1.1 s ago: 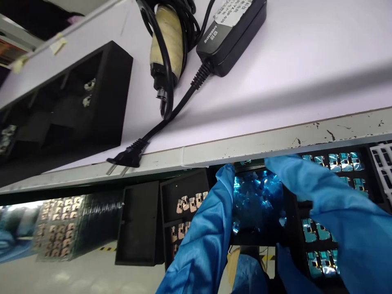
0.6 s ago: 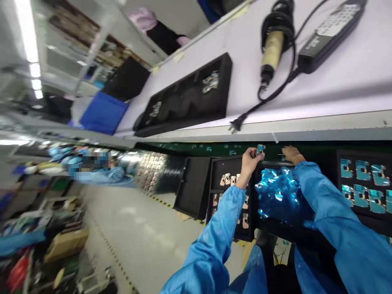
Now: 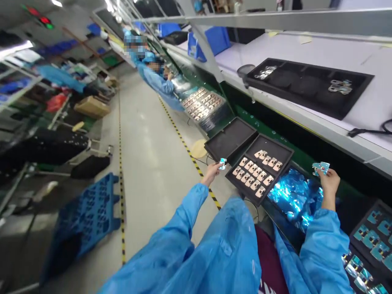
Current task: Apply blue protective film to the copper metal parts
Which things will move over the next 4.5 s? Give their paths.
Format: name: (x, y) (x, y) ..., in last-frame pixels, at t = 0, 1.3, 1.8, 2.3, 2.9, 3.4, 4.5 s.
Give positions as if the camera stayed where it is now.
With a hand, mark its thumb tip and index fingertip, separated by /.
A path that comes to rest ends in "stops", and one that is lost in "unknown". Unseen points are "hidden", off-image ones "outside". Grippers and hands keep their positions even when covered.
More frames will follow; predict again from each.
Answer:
blue-filmed metal parts: (222, 163) (218, 154) (217, 154) (215, 154) hidden hidden hidden
blue-filmed metal parts: (320, 168) (227, 150) (224, 149) (218, 147) hidden hidden hidden
left hand: (224, 158)/(223, 162) (222, 157)/(223, 157) (219, 155)/(222, 154) (218, 156)/(220, 154) (282, 149)/(285, 151) (289, 150)/(293, 149) (311, 155)/(310, 150)
right hand: (311, 163)/(316, 167) (231, 149)/(230, 151) (227, 148)/(226, 149) (224, 149)/(221, 149) (264, 191)/(264, 183) (264, 195)/(268, 188) (280, 203)/(281, 196)

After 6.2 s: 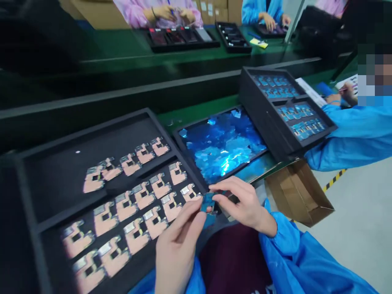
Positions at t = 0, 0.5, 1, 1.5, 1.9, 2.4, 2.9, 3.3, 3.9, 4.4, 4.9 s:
copper metal part: (208, 204) (211, 202) (214, 201) (201, 196) (91, 233) outside outside outside (248, 135) (247, 132) (117, 144)
right hand: (215, 199)/(209, 196) (202, 186)/(210, 186) (213, 209)/(208, 203) (225, 219)/(210, 223) (223, 153)/(220, 153) (216, 141)/(214, 128) (216, 126)/(214, 114) (219, 133)/(214, 122) (275, 158)/(269, 146) (302, 155)/(305, 143) (285, 156)/(288, 146)

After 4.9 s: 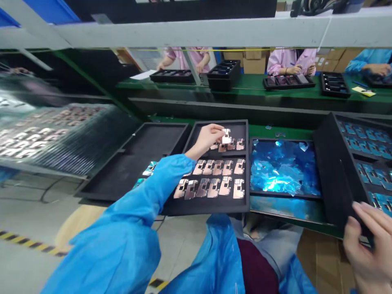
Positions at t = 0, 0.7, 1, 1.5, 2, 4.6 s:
copper metal part: (226, 136) (238, 132) stops
copper metal part: hidden hidden (276, 125) (251, 169) (250, 177) (197, 146)
left hand: (228, 137)/(224, 133) (237, 128)/(234, 127) (229, 132)/(230, 133) (248, 176)/(250, 174) (250, 181)/(248, 180) (204, 173)/(213, 164)
right hand: (345, 219)/(357, 210) (275, 136)/(288, 133) (274, 129)/(285, 123) (250, 171)/(257, 167) (253, 173)/(252, 177) (260, 141)/(265, 113)

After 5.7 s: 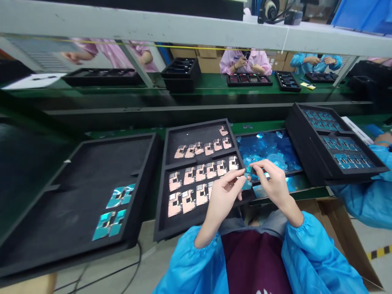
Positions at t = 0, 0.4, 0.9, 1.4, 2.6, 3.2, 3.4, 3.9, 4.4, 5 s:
copper metal part: (249, 174) (251, 175) (238, 168) (211, 132) stops
copper metal part: hidden hidden hidden hidden (249, 174) (246, 178) (247, 176) (240, 173) (200, 131) (206, 134)
left hand: (250, 178)/(249, 172) (252, 179)/(251, 172) (237, 169)/(232, 166) (214, 131)/(209, 129) (247, 176)/(246, 172) (247, 176)/(243, 178) (247, 177)/(246, 175) (242, 175)/(239, 171) (200, 134)/(197, 131) (191, 132)/(191, 133)
right hand: (255, 169)/(249, 168) (259, 177)/(250, 174) (263, 192)/(253, 192) (265, 135)/(264, 137) (247, 174)/(248, 173) (252, 173)/(246, 172) (253, 172)/(247, 169) (253, 195)/(244, 194) (263, 149)/(260, 148) (252, 128)/(253, 119)

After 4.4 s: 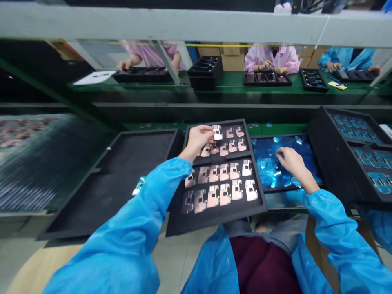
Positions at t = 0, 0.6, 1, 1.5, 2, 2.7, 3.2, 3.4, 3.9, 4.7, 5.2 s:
copper metal part: hidden (272, 125) (260, 138) (258, 187) (263, 188) (253, 181) (213, 133) stops
left hand: (218, 135)/(215, 132) (210, 132)/(210, 133) (227, 154)/(232, 150) (255, 193)/(258, 188) (263, 191)/(266, 186) (253, 186)/(250, 179) (210, 134)/(209, 130) (211, 132)/(211, 131) (196, 139)/(196, 141) (243, 196)/(245, 195) (250, 198)/(251, 195)
right hand: (280, 156)/(277, 154) (269, 130)/(272, 121) (259, 146)/(259, 118) (259, 187)/(262, 187) (271, 189)/(266, 183) (275, 211)/(264, 210) (281, 152)/(278, 152) (280, 133)/(281, 132) (268, 126)/(276, 119) (245, 192)/(249, 191) (257, 189)/(252, 193)

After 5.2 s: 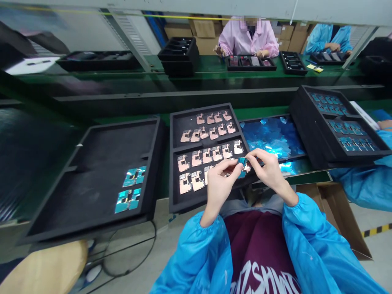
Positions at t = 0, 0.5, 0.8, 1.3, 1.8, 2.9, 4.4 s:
copper metal part: (243, 165) (245, 159) (235, 154) (185, 117) (189, 122) stops
left hand: (242, 165)/(243, 164) (245, 162)/(243, 157) (233, 156)/(232, 154) (183, 119)/(183, 115) (179, 121)/(176, 118) (179, 127)/(176, 123) (247, 157)/(244, 158)
right hand: (248, 157)/(244, 161) (253, 162)/(246, 162) (258, 175)/(249, 176) (271, 128)/(268, 125) (248, 110)/(246, 108) (236, 112)/(236, 109) (250, 154)/(246, 152)

